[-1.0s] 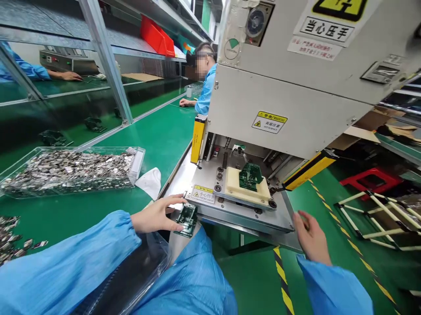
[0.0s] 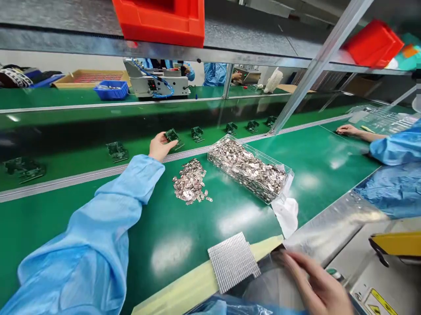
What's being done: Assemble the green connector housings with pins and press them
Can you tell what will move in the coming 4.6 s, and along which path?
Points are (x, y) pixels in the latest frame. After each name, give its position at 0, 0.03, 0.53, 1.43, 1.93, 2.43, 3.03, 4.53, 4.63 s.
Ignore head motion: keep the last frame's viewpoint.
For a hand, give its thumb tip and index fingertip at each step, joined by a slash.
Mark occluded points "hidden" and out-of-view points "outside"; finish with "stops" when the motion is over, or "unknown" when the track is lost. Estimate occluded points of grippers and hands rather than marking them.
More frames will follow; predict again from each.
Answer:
green connector housing: (172, 136) (171, 136) (180, 137) stops
green connector housing: (117, 152) (117, 152) (117, 152) (216, 222) (242, 259) (241, 261) (248, 274) (254, 247) (253, 248)
small metal contact pin: hidden hidden (206, 193) (248, 250) (246, 261) hidden hidden hidden hidden
left hand: (181, 142)/(173, 133) (179, 142)/(170, 133) (130, 157)/(109, 146) (224, 238)/(212, 212) (247, 275)/(238, 242) (238, 259)/(236, 243) (249, 269)/(243, 248) (249, 250)/(248, 231) (249, 252)/(249, 233)

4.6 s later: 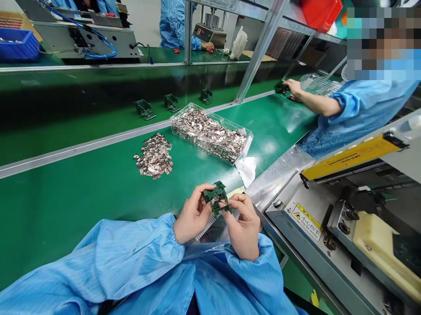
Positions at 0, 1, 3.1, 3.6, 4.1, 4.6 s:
green connector housing: (409, 252) (409, 252) (108, 115) (128, 112) stops
green connector housing: (216, 198) outside hidden hidden hidden hidden
green connector housing: outside outside outside outside outside (103, 165)
small metal contact pin: hidden hidden hidden hidden (169, 166) (179, 186)
left hand: (214, 202)/(214, 188) (305, 278)/(333, 248) (114, 119)/(100, 110) (61, 138)/(23, 124) (2, 156)/outside (125, 175)/(108, 160)
right hand: (224, 204)/(221, 203) outside/(357, 281) (243, 193)/(241, 190) (166, 163)/(170, 167) (166, 165)/(175, 171) (182, 194)/(188, 193)

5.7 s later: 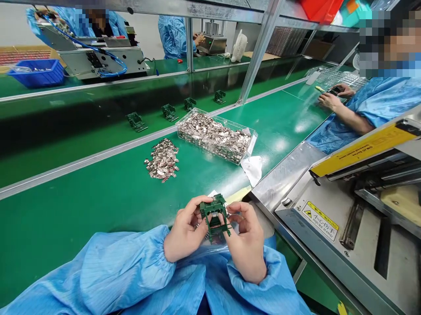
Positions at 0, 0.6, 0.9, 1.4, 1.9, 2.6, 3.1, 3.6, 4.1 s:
green connector housing: hidden hidden hidden hidden outside outside outside outside (294, 218)
green connector housing: (215, 217) (222, 225) (228, 192) (228, 192) (227, 194) (233, 202) (245, 215) outside outside
left hand: (212, 217)/(212, 202) (218, 222)/(217, 207) (231, 198)/(224, 185) (229, 197)/(221, 185) (228, 197)/(222, 184) (228, 207)/(230, 192) (240, 217)/(241, 199) outside (314, 232)/(306, 204)
right hand: (221, 215)/(227, 209) (226, 223)/(235, 223) (235, 220)/(230, 221) (228, 215)/(222, 224) (228, 224)/(227, 227) (233, 203)/(235, 208) (247, 229)/(260, 203) outside outside

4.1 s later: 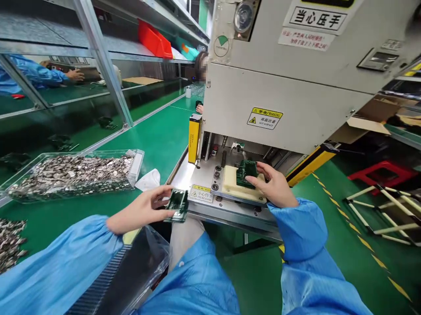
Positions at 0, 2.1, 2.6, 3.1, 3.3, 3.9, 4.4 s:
green connector housing: (178, 205) outside stops
green connector housing: hidden hidden outside outside (22, 287) (69, 285) (70, 290)
small metal contact pin: hidden hidden (28, 247) (23, 260) (47, 275) hidden hidden

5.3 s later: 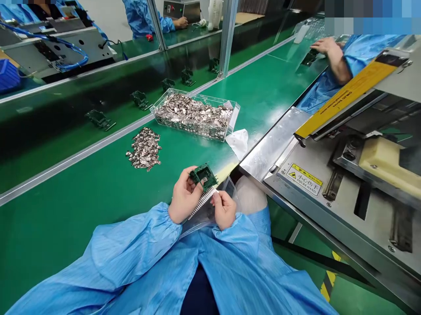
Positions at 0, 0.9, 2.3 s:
green connector housing: hidden (413, 190) (399, 172)
green connector housing: (204, 179) (207, 182) outside
left hand: (205, 182)/(199, 170) (205, 187)/(205, 173) outside/(412, 155)
right hand: (215, 193)/(211, 201) (210, 185)/(207, 186) outside

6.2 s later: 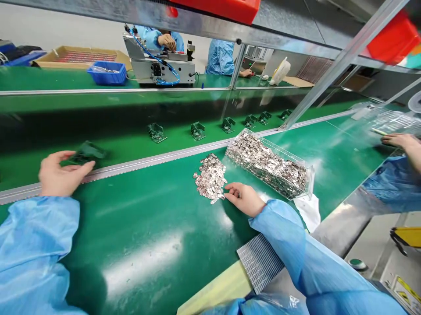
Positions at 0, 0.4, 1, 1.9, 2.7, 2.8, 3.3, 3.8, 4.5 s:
green connector housing: (88, 155) (105, 156) (230, 223) (295, 276) (286, 280) (290, 283) (288, 238) stops
small metal contact pin: hidden (222, 199) (271, 236) hidden hidden hidden hidden hidden hidden
left hand: (97, 159)/(76, 151) (113, 163)/(96, 157) (232, 233)/(225, 213) (297, 290)/(286, 265) (287, 284)/(276, 264) (292, 288)/(279, 266) (293, 246)/(280, 227) (282, 243)/(281, 229) (283, 244)/(282, 229)
right hand: (225, 196)/(224, 192) (225, 199)/(226, 200) (272, 232)/(268, 232) (297, 280)/(298, 282) (295, 284)/(301, 292) (298, 288)/(303, 292) (293, 269)/(277, 275) (292, 279)/(280, 292) (277, 280)/(270, 291)

